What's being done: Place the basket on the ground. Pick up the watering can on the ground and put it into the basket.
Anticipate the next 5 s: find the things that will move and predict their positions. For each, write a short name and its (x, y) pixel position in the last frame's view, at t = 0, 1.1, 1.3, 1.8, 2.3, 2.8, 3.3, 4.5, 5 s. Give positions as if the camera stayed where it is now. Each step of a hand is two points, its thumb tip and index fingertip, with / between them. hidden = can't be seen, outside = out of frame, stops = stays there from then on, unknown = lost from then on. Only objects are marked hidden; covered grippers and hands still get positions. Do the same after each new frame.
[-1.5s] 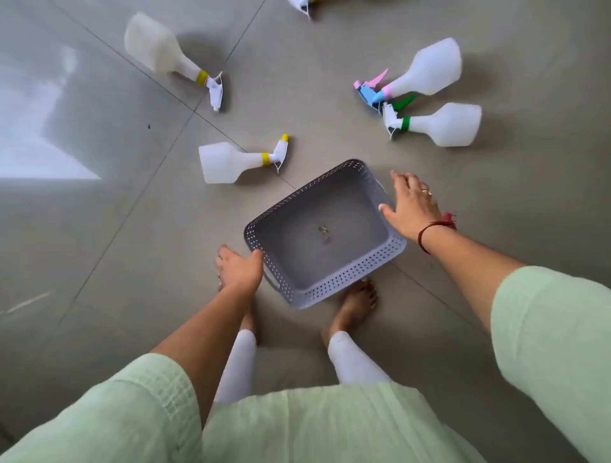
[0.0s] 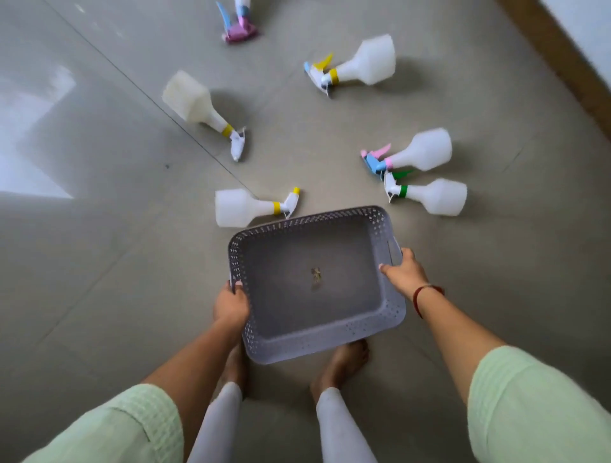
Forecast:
grey plastic basket: (316, 282) (95, 119) (52, 111) (90, 124) stops
cream spray bottle with white nozzle and yellow collar: (199, 108) (199, 108) (199, 108) (199, 108) (199, 108) (199, 108) (199, 108) (48, 85) (27, 155)
white spray bottle with yellow nozzle: (248, 207) (248, 207) (248, 207) (248, 207) (248, 207) (248, 207) (249, 218) (110, 79) (65, 115)
left hand: (236, 283)/(239, 285) outside/(11, 179) outside (29, 181)/(41, 181) (46, 160)/(26, 161) (168, 122)/(163, 102) (223, 143)/(231, 125) (52, 85)/(46, 73) (25, 164)/(32, 149)
right hand: (381, 264)/(396, 255) (135, 27)/(141, 8) (76, 18)/(79, 3) (94, 50)/(100, 34) (128, 71)/(148, 46) (225, 163)/(258, 153) (272, 210)/(295, 226) (96, 35)/(126, 33) (45, 101)/(65, 93)

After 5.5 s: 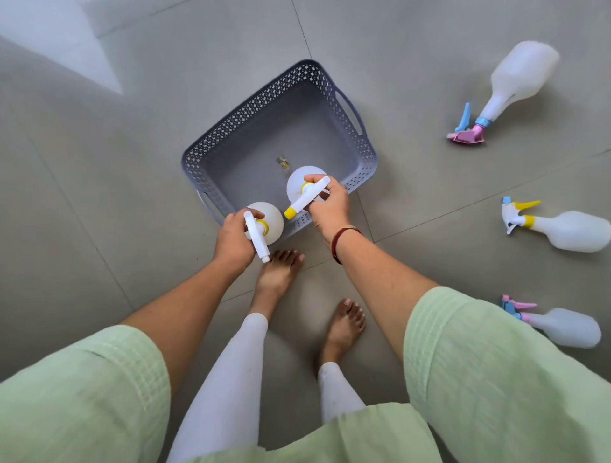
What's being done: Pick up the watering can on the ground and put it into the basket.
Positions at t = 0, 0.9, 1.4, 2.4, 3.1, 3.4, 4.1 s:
white spray bottle with yellow nozzle: (306, 189) (303, 187) (294, 198) (290, 193) (298, 191) stops
left hand: (298, 248)/(300, 240) (258, 232)/(236, 224) (249, 222)/(233, 208) (245, 217)/(234, 237) (269, 222)/(245, 256) (264, 208)/(207, 191) (601, 308)/(580, 266)
right hand: (305, 202)/(303, 181) (307, 190)/(309, 180) (299, 200)/(306, 188) (286, 189)/(296, 184) (295, 204)/(312, 188) (356, 211)/(380, 186) outside

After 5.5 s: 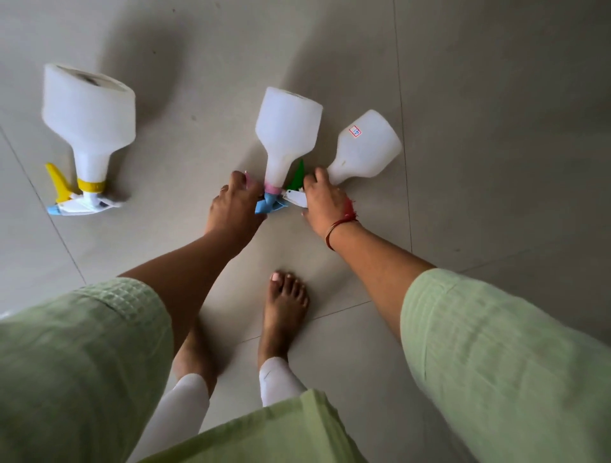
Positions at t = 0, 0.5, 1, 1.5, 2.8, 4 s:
spray bottle with blue head and pink trigger: (285, 136) (185, 177) (90, 273) outside outside outside
white spray bottle with green trigger: (360, 153) (365, 135) (227, 176) (47, 342) outside outside
left hand: (261, 215)/(255, 183) (206, 265)/(207, 246) (138, 362)/(120, 304) outside outside outside
right hand: (307, 204)/(307, 180) (297, 230)/(306, 190) (224, 271)/(218, 229) outside outside outside

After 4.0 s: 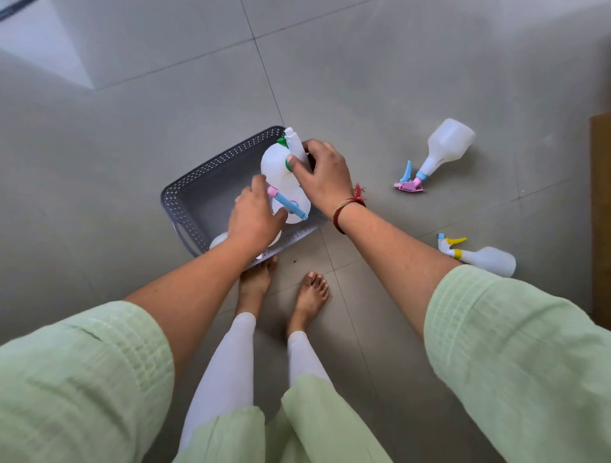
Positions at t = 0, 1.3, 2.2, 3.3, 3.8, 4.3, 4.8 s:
spray bottle with pink head and blue trigger: (444, 148) (444, 148) (444, 148) (441, 161) (434, 170) (330, 60) (109, 142)
spray bottle with yellow trigger and blue nozzle: (487, 261) (487, 261) (487, 261) (479, 262) (469, 229) (365, 146) (187, 128)
left hand: (283, 206)/(266, 182) (315, 186)/(315, 157) (423, 224)/(428, 206) (404, 197)/(415, 193) (432, 191)/(431, 184) (322, 86)/(317, 56) (120, 169)/(111, 146)
right hand: (292, 155)/(298, 157) (338, 184)/(346, 183) (455, 261)/(468, 255) (445, 259)/(451, 245) (461, 240)/(469, 217) (372, 161)/(380, 141) (194, 134)/(203, 113)

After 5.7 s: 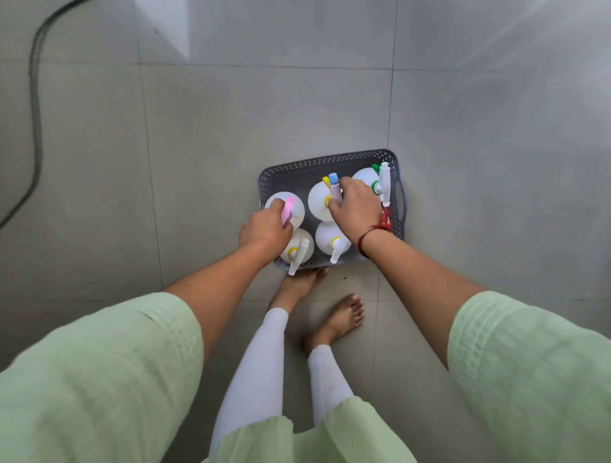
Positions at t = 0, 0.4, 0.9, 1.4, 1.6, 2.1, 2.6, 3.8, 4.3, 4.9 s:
cream spray bottle with white nozzle and yellow collar: (297, 247) (297, 247) (297, 247) (297, 247) (297, 247) (297, 247) (297, 247) (301, 245) (312, 245) (312, 245)
spray bottle with yellow trigger and blue nozzle: (326, 200) (330, 198) (330, 199) (330, 196) (326, 195) (326, 188) stops
left hand: (286, 218)/(281, 206) (279, 220)/(280, 205) (255, 198)/(265, 233) (278, 205)/(273, 214) (283, 212)/(275, 212) (305, 199)/(267, 201) (292, 204)/(275, 211) (299, 245)/(281, 254) (349, 271)/(317, 289) (349, 237)/(331, 243)
right hand: (334, 194)/(341, 189) (336, 195)/(346, 187) (334, 194)/(349, 205) (338, 194)/(350, 202) (338, 192)/(347, 200) (333, 177)/(352, 197) (380, 178)/(388, 185) (388, 223)/(397, 232) (377, 225)/(402, 244) (383, 222)/(394, 225)

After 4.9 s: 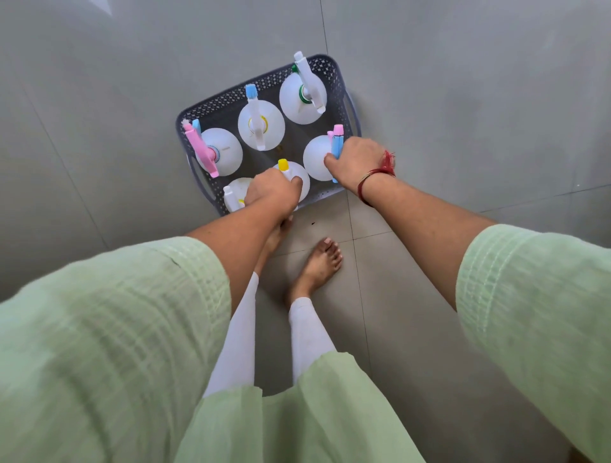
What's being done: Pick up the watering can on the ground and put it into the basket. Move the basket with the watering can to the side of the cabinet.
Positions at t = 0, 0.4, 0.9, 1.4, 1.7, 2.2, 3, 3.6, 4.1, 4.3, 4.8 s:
grey plastic basket: (269, 136) (269, 136) (269, 136) (271, 143) (276, 151) (303, 158) hidden hidden hidden hidden hidden
cream spray bottle with white nozzle and yellow collar: (239, 195) (239, 195) (239, 195) (242, 195) (243, 206) (214, 259) hidden hidden hidden hidden hidden
white spray bottle with yellow nozzle: (292, 179) (285, 184) (285, 184) (287, 185) (290, 196) (303, 231) hidden hidden hidden hidden hidden
spray bottle with blue head and pink trigger: (323, 157) (323, 159) (323, 159) (327, 159) (334, 169) (386, 212) hidden hidden hidden hidden outside
white spray bottle with green trigger: (304, 96) (304, 96) (304, 96) (305, 97) (312, 103) (400, 91) hidden hidden hidden hidden hidden
spray bottle with pink head and blue trigger: (218, 152) (218, 152) (218, 152) (218, 152) (218, 156) (196, 122) hidden hidden hidden hidden hidden
spray bottle with yellow trigger and blue nozzle: (261, 124) (261, 124) (261, 124) (263, 126) (267, 131) (302, 107) hidden hidden hidden hidden hidden
left hand: (294, 177)/(278, 189) (267, 174)/(233, 217) (185, 172)/(177, 181) (208, 179)/(209, 172) (205, 186)/(207, 178) (155, 166)/(158, 151) unknown
right hand: (330, 151)/(346, 152) (345, 109)/(370, 151) (343, 128)/(363, 104) (348, 129)/(349, 119) (356, 139)/(357, 129) (443, 175)/(438, 160) unknown

